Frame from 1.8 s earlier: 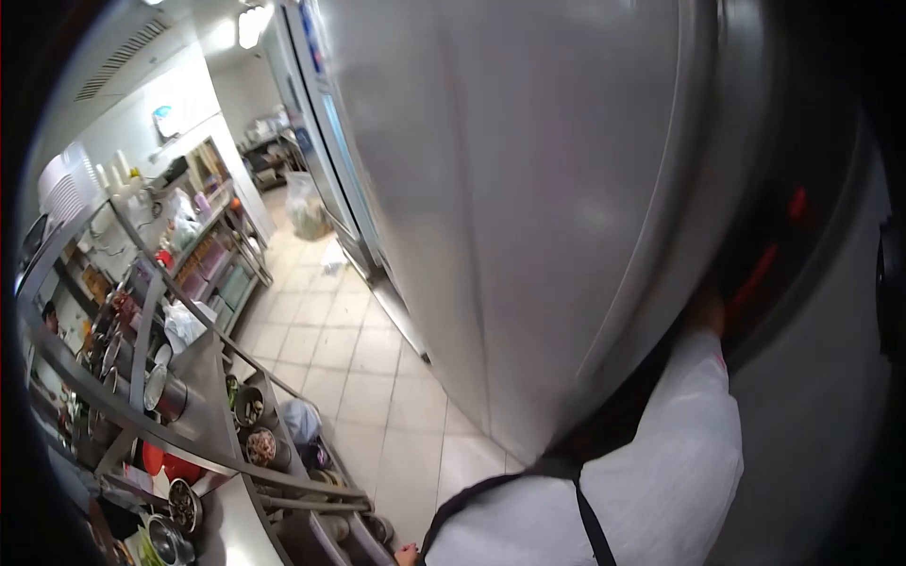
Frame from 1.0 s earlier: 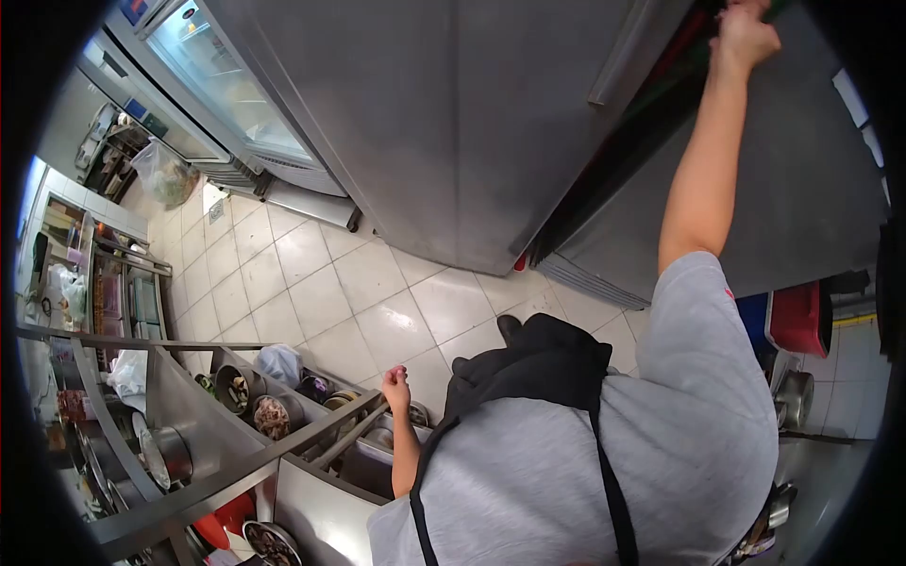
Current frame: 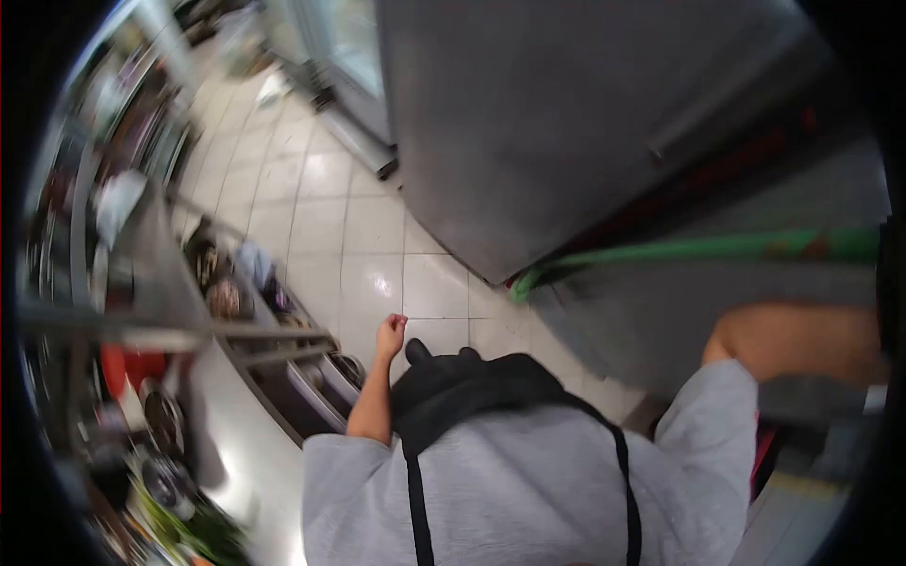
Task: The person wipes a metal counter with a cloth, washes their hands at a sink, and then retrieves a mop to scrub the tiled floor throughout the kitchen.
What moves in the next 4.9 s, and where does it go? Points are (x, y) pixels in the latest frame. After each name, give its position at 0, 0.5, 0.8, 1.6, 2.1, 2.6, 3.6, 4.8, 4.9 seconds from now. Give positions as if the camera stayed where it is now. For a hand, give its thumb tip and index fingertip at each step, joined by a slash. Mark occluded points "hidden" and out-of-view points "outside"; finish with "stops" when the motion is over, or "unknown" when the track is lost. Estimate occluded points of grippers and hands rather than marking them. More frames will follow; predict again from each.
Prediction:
green long-handled floor mop: (694, 249) (345, 156) (265, 90) (213, 13) (201, 5) (184, 4) (176, 0) (201, 4) (199, 5)
left hand: (402, 317)/(404, 317) (367, 373)/(369, 371) (323, 335)/(326, 333) (264, 260)/(269, 266) (189, 170)/(192, 174) (186, 141)/(187, 145) (179, 30)/(180, 30) (207, 1)/(208, 1) (206, 2)/(206, 3)

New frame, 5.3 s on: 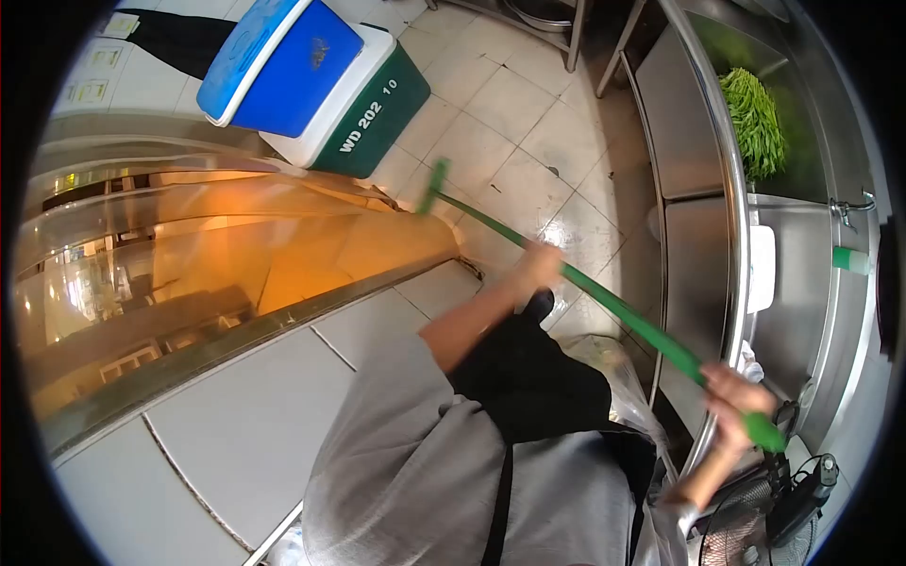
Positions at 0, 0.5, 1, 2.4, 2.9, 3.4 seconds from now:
green long-handled floor mop: (583, 283) (616, 201) outside outside outside (456, 34)
left hand: (557, 273)/(558, 262) (596, 204)/(596, 196) (555, 25)/(560, 27) (530, 26)/(535, 26) (516, 26)/(514, 27) (456, 49)/(458, 48)
right hand: (710, 399)/(723, 410) (798, 392)/(793, 390) unknown

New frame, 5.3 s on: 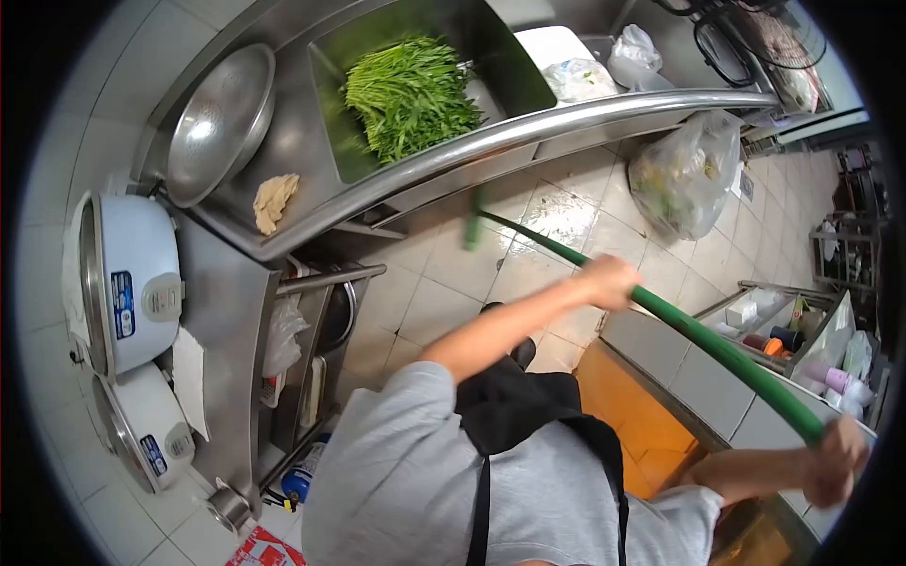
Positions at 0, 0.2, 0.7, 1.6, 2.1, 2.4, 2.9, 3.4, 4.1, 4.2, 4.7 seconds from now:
green long-handled floor mop: (644, 299) (628, 270) (710, 328) (696, 391) (713, 402) (765, 345) (802, 300) (784, 280) (754, 275) (760, 292) (784, 298)
left hand: (627, 293)/(622, 288) (591, 261)/(583, 258) (691, 324)/(692, 318) (686, 372)/(670, 375) (688, 390)/(683, 390) (734, 345)/(729, 336) (744, 294)/(741, 288) (732, 270)/(731, 266) (706, 257)/(701, 251) (710, 282)/(705, 278) (730, 292)/(725, 286)
right hand: (849, 425)/(847, 426) (810, 350)/(806, 360) unknown

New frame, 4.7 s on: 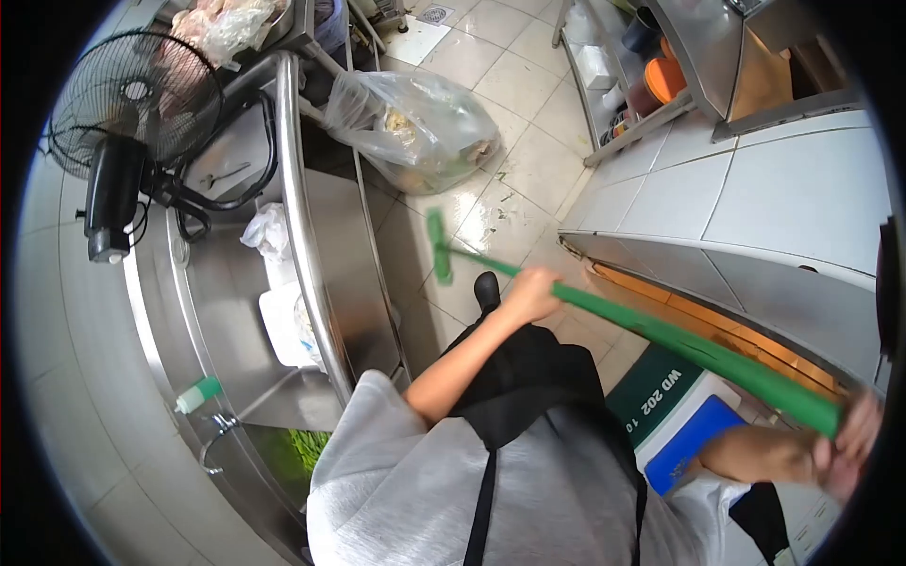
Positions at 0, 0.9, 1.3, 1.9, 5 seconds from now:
green long-handled floor mop: (602, 307) (647, 67) outside outside outside
left hand: (568, 285)/(558, 285) (612, 112)/(605, 121) (623, 39)/(614, 46) (597, 36)/(591, 44) outside

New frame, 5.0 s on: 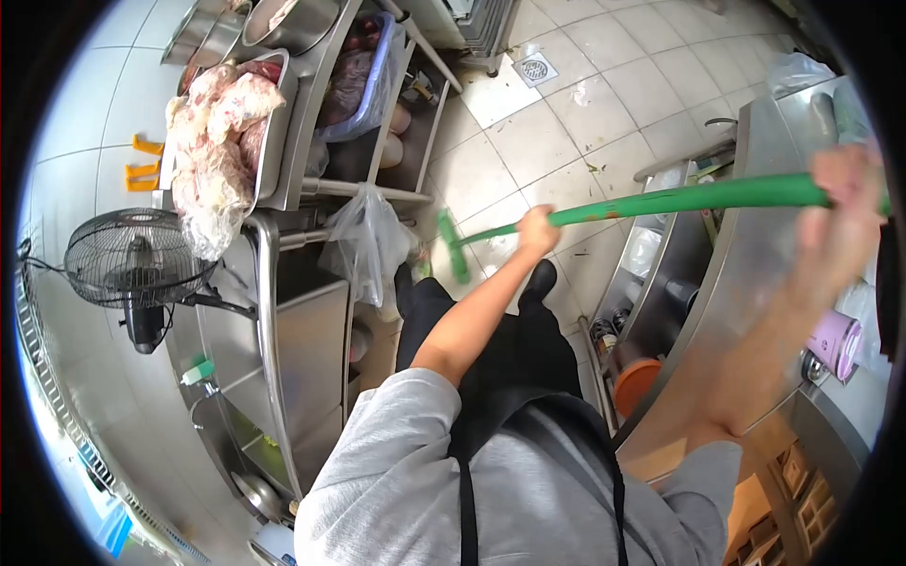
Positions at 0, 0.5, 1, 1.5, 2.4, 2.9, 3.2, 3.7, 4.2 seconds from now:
green long-handled floor mop: (609, 211) (688, 138) (669, 178) (666, 26) (606, 28) outside outside outside outside
left hand: (563, 211)/(558, 213) (667, 168)/(657, 166) (660, 258)/(650, 250) (665, 106)/(657, 102) (626, 107)/(621, 101) (598, 36)/(592, 39) (566, 8)/(562, 11) (620, 12)/(616, 15) (708, 4)/(700, 4)

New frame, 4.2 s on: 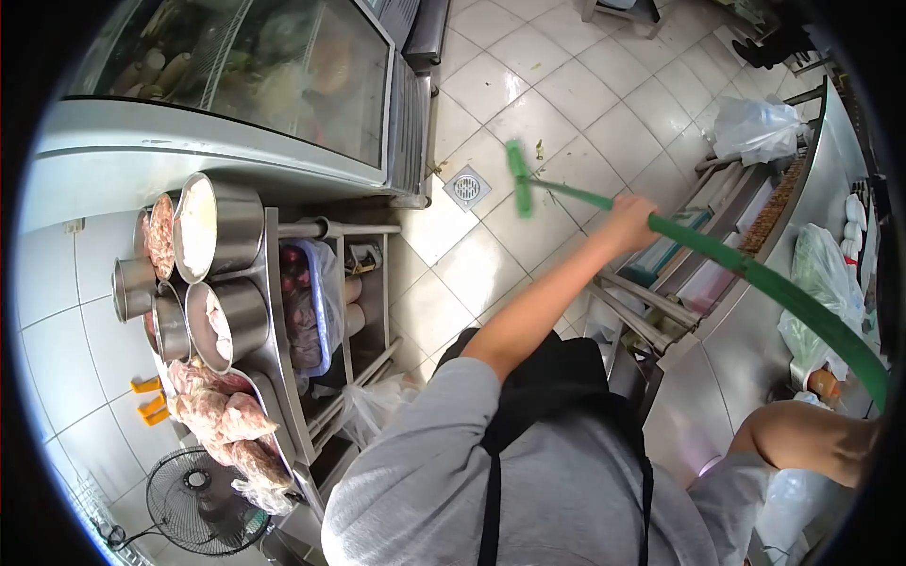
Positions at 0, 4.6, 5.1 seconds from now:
green long-handled floor mop: (679, 233) (740, 211) (745, 199)
left hand: (656, 227)/(645, 222) (687, 219)/(687, 216) (699, 225)/(696, 221)

